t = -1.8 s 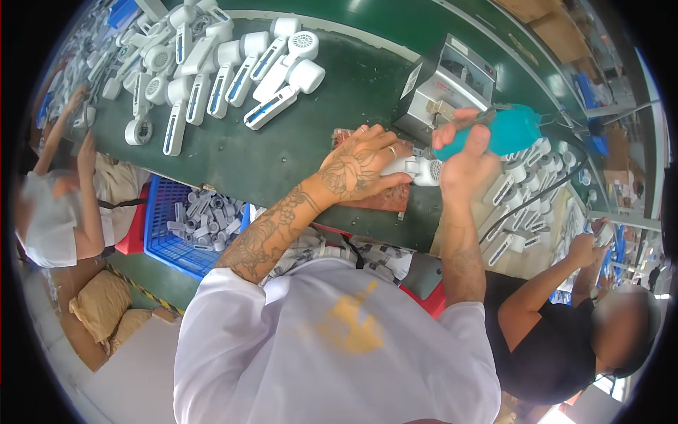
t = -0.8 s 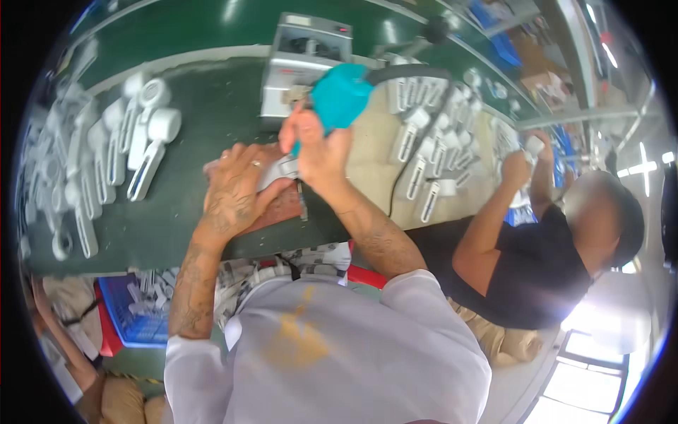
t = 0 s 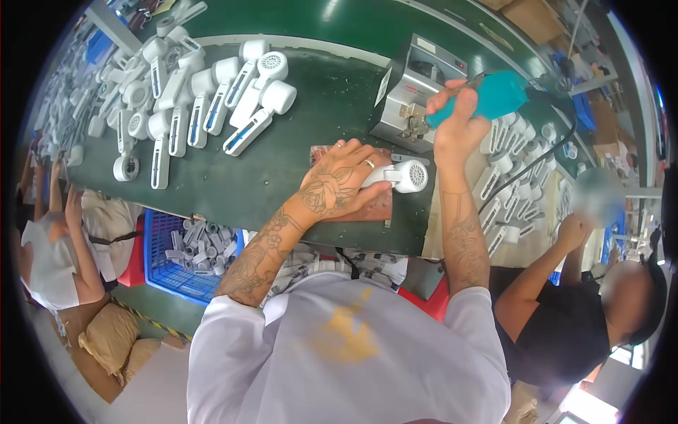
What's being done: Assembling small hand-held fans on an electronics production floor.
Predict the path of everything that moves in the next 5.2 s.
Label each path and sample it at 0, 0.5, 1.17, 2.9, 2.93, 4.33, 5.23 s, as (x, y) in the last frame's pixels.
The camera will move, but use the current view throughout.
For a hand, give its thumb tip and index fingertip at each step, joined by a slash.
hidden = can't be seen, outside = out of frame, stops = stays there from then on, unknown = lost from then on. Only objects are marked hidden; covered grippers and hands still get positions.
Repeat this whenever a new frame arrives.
teal electric screwdriver: (482, 101) (484, 138) (468, 155) (482, 271) (483, 271) (481, 99) (461, 126)
left hand: (385, 185)/(381, 165) (381, 180)/(383, 160) (384, 184)/(386, 162) (421, 159)/(418, 137) (453, 175)/(449, 153) (386, 186)/(388, 160) (387, 186)/(387, 158)
right hand: (468, 87)/(448, 86) (471, 124)/(443, 118) (454, 148)/(430, 135) (470, 287)/(449, 249) (472, 287)/(450, 250) (467, 87)/(448, 86) (439, 124)/(418, 121)

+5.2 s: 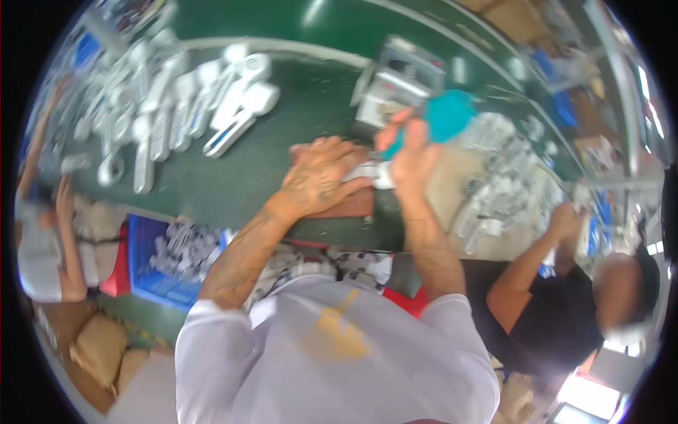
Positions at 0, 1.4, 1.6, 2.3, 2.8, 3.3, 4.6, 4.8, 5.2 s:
teal electric screwdriver: (436, 121) (455, 92) (449, 96) (437, 147) (436, 150) (476, 185) (471, 204) (481, 208) (480, 241)
white hand-held fan: (371, 172) (372, 172) (372, 174) (370, 171) (367, 171) (372, 171) (388, 176) (383, 178) (380, 200)
left hand: (366, 183)/(366, 156) (357, 175)/(364, 158) (357, 175)/(365, 159) (362, 178)/(364, 160) (363, 178)/(362, 160) (359, 175)/(362, 159) (377, 180)/(379, 181) (383, 193)/(367, 180) (375, 208)/(363, 193)
right hand: (415, 119)/(395, 118) (441, 81)/(422, 82) (433, 86)/(416, 88) (427, 147)/(402, 139) (423, 147)/(401, 149) (478, 179)/(442, 150) (493, 213)/(459, 166) (517, 232)/(482, 165) (512, 283)/(475, 195)

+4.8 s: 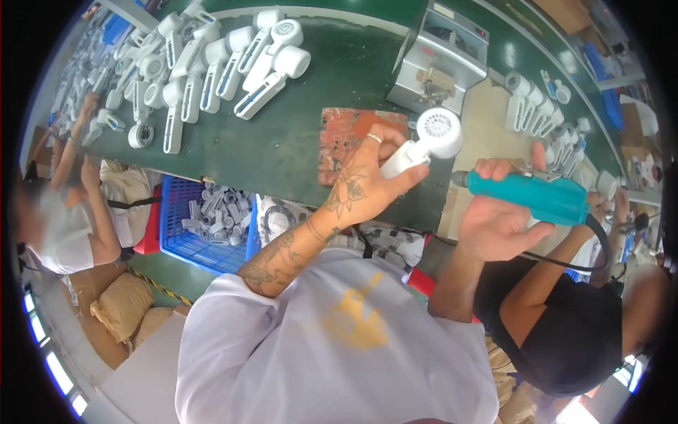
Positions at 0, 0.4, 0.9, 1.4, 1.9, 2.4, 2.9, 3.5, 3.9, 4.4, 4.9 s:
teal electric screwdriver: (524, 195) (519, 232) (494, 230) (495, 238) (546, 274) (554, 304) (565, 285) (538, 262) (528, 278) (527, 280) (529, 171)
white hand-held fan: (420, 148) (415, 173) (416, 175) (417, 174) (444, 154) (603, 172) hidden hidden hidden hidden hidden
white hand-held fan: (514, 183) (514, 183) (514, 183) (514, 183) (514, 183) (514, 183) (514, 183) (514, 183) (514, 183) (506, 173) (416, 148)
left hand: (418, 165)/(402, 150) (408, 181)/(397, 164) (416, 191)/(406, 174) (417, 191)/(408, 172) (446, 158)/(439, 143) (607, 171)/(602, 156) (623, 188)/(619, 176) (443, 226)/(449, 219) (527, 113)/(528, 94) (502, 183)/(495, 167) (402, 150)/(406, 135)
right hand: (560, 229)/(528, 146) (546, 289)/(518, 177) (501, 269)/(482, 188) (503, 273)/(479, 206) (542, 299)/(532, 237) (547, 315)/(538, 274) (564, 296)/(550, 251) (557, 285)/(543, 228) (548, 304)/(529, 250) (541, 298)/(523, 251) (539, 175)/(498, 144)

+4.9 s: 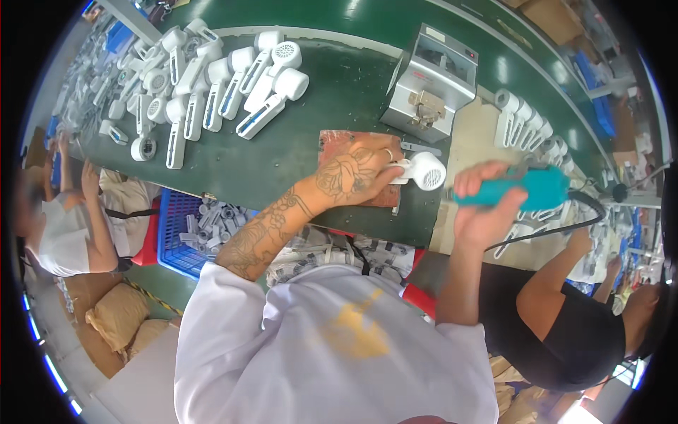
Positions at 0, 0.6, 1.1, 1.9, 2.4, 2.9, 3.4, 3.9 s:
teal electric screwdriver: (514, 190) (484, 94) (471, 122) (488, 94) (483, 137) (469, 144) (496, 183) (496, 249)
white hand-held fan: (409, 170) (403, 160) (401, 161) (403, 160) (402, 158) (401, 158) (406, 175) hidden
left hand: (396, 171)/(400, 157) (397, 170)/(398, 146) (397, 170)/(396, 148) (392, 161)/(396, 146) (392, 161)/(400, 144) (394, 162)/(397, 146) (383, 183)/(387, 166) (144, 79)/(134, 70)
right hand: (523, 193)/(486, 165) (468, 78)/(454, 83) (457, 111)/(438, 106) (472, 77)/(458, 80) (475, 126)/(450, 121) (453, 136)/(435, 134) (507, 185)/(472, 158) (489, 261)/(466, 226)

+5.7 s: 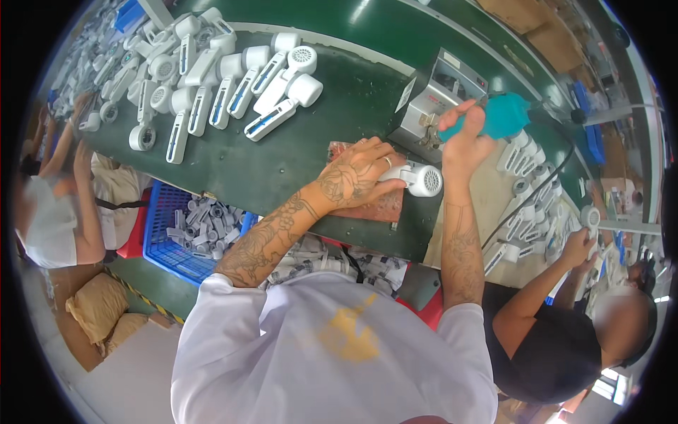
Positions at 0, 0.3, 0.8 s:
teal electric screwdriver: (490, 119) (490, 147) (471, 140)
right hand: (476, 104)/(461, 106) (481, 135)/(457, 126) (460, 132)/(439, 136)

